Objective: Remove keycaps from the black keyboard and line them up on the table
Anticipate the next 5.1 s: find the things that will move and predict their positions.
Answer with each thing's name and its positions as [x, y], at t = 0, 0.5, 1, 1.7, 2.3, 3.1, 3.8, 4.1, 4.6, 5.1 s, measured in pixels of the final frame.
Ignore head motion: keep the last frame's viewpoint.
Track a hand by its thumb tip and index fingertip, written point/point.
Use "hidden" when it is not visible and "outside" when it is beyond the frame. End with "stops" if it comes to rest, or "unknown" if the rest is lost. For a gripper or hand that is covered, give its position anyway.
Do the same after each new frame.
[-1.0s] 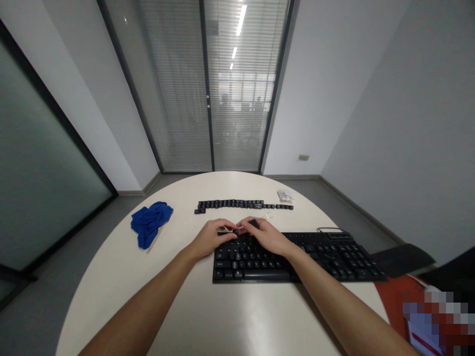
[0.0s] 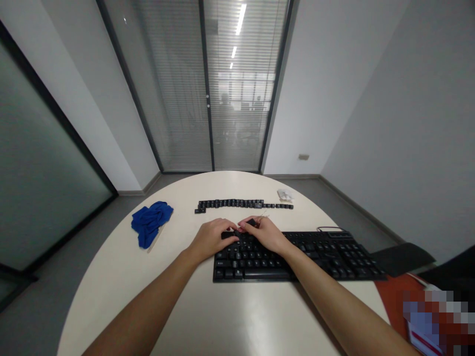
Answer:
black keycap: [236, 231] [236, 231] [236, 228] [232, 224] [237, 223] [235, 224] [220, 213] [214, 212] [210, 204] [210, 208]
left hand: [237, 238]/[238, 232] [236, 237]/[236, 231] [235, 232]/[237, 228] [231, 226]/[230, 224] [234, 227]/[234, 230] [235, 227]/[238, 222] [219, 216]/[221, 211] [214, 216]/[215, 212] [214, 205]/[213, 204] [211, 210]/[212, 209]
right hand: [241, 224]/[239, 229] [240, 225]/[237, 231] [244, 218]/[239, 219] [240, 222]/[235, 223] [241, 222]/[235, 220] [240, 226]/[239, 223] [242, 218]/[246, 224] stops

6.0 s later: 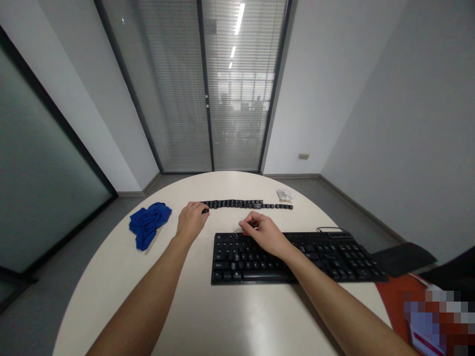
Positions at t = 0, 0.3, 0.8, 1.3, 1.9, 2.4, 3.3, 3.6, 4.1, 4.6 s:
wire keycap puller: [250, 223] [250, 223] [250, 226] [249, 230] [249, 234] [247, 229] [249, 227] [252, 219] [254, 215] [257, 213]
black keycap: hidden hidden hidden hidden hidden hidden [241, 248] [239, 232] [240, 227] [241, 222]
left hand: [208, 213]/[210, 210] [210, 210]/[212, 208] [235, 245]/[237, 234] [234, 244]/[236, 235] [235, 244]/[237, 236] [236, 245]/[242, 244] [237, 253]/[241, 246] [239, 238]/[240, 233] [240, 232]/[242, 226] [237, 226]/[241, 221]
right hand: [241, 223]/[245, 229] [241, 222]/[245, 226] [240, 224]/[242, 233] [237, 232]/[241, 241] [238, 239]/[235, 242] [240, 236]/[242, 245] [241, 231]/[243, 241] [243, 219]/[243, 229] [245, 215]/[242, 222] [247, 210]/[244, 217]

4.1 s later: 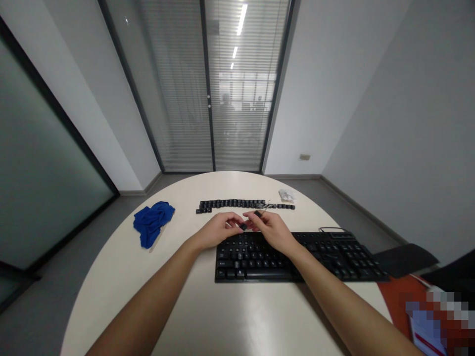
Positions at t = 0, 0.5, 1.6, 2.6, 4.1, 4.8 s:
black keycap: [243, 226] [244, 221] [243, 224] [240, 222] [219, 216] [214, 209]
left hand: [243, 231]/[245, 225] [241, 225]/[244, 220] [243, 228]/[247, 226] [241, 227]/[242, 223] [219, 217]/[221, 217] [215, 211]/[217, 209]

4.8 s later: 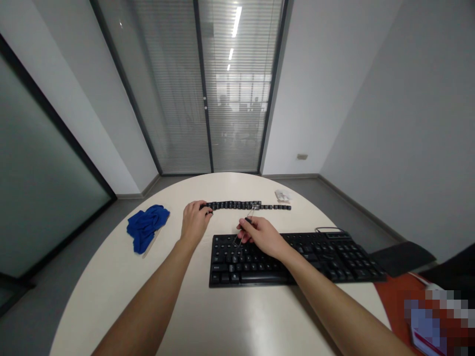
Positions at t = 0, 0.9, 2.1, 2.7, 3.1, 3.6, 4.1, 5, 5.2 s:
wire keycap puller: [248, 221] [246, 225] [251, 232] [251, 228] [249, 219] stops
black keycap: hidden hidden hidden [247, 247] [239, 233] [238, 233] [238, 233] [239, 236] [240, 237]
left hand: [211, 214]/[212, 212] [217, 215]/[218, 217] [232, 238]/[232, 236] [232, 238]/[233, 236] [238, 238]/[238, 231] [237, 237]/[238, 231] [236, 236]/[241, 231] [239, 239]/[242, 236] [239, 239]/[242, 237]
right hand: [239, 219]/[239, 230] [239, 223]/[240, 233] [244, 240]/[248, 248] [243, 236]/[248, 245] [240, 223]/[239, 229] [240, 223]/[241, 231] [240, 220]/[241, 225] stops

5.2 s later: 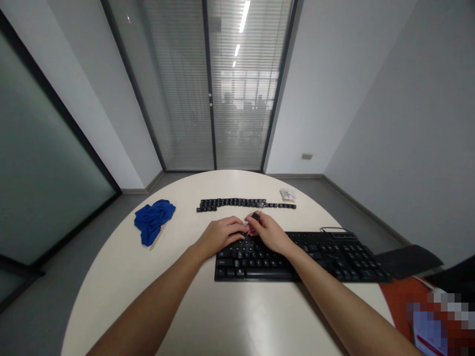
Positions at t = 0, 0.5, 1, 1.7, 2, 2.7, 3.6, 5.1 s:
wire keycap puller: [255, 217] [257, 215] [260, 215] [262, 213] [262, 213] [263, 212] [262, 214] [249, 234]
black keyboard: [298, 256] [298, 256] [298, 256] [298, 256] [298, 256] [298, 256] [298, 256] [285, 256]
black keycap: [245, 233] [245, 233] [225, 214] [223, 205] [221, 206] stops
left hand: [244, 236]/[248, 233] [245, 235]/[246, 232] [225, 217]/[225, 214] [224, 208]/[225, 205] [223, 209]/[224, 206] [222, 211]/[225, 208] [220, 210]/[225, 204] [233, 241]/[238, 235]
right hand: [246, 217]/[247, 222] [247, 216]/[248, 220] [250, 216]/[251, 222] [253, 214]/[253, 221] [252, 214]/[254, 221] [254, 213]/[255, 221] [255, 210]/[253, 221] [241, 239]/[243, 246]

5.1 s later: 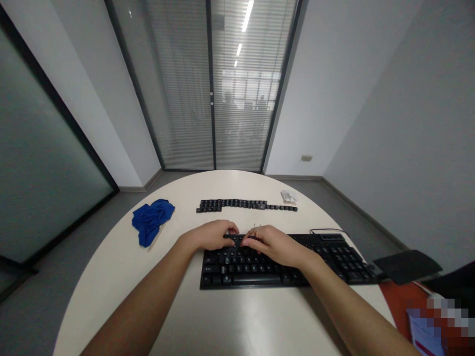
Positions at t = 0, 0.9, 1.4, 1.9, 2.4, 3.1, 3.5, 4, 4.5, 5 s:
wire keycap puller: [251, 237] [253, 228] [253, 230] [253, 230] [254, 228] [262, 233] [262, 229] [263, 223] [263, 222] [261, 225]
black keycap: hidden hidden hidden hidden hidden [249, 251] [249, 243] [248, 235] [248, 234] [238, 218]
left hand: [233, 243]/[239, 237] [237, 252]/[244, 238] [248, 260]/[247, 250] [249, 256]/[248, 251] [248, 256]/[248, 253] [247, 258]/[247, 242] [246, 250]/[246, 237] [248, 240]/[249, 234] [249, 238]/[253, 235] [238, 222]/[241, 218]
right hand: [243, 242]/[244, 249] [247, 225]/[246, 236] [248, 223]/[245, 240] [249, 222]/[246, 237] [249, 223]/[247, 235] [253, 237]/[249, 245] [253, 229]/[249, 238] [255, 225]/[250, 233] [253, 225]/[250, 232] [256, 217]/[252, 228]

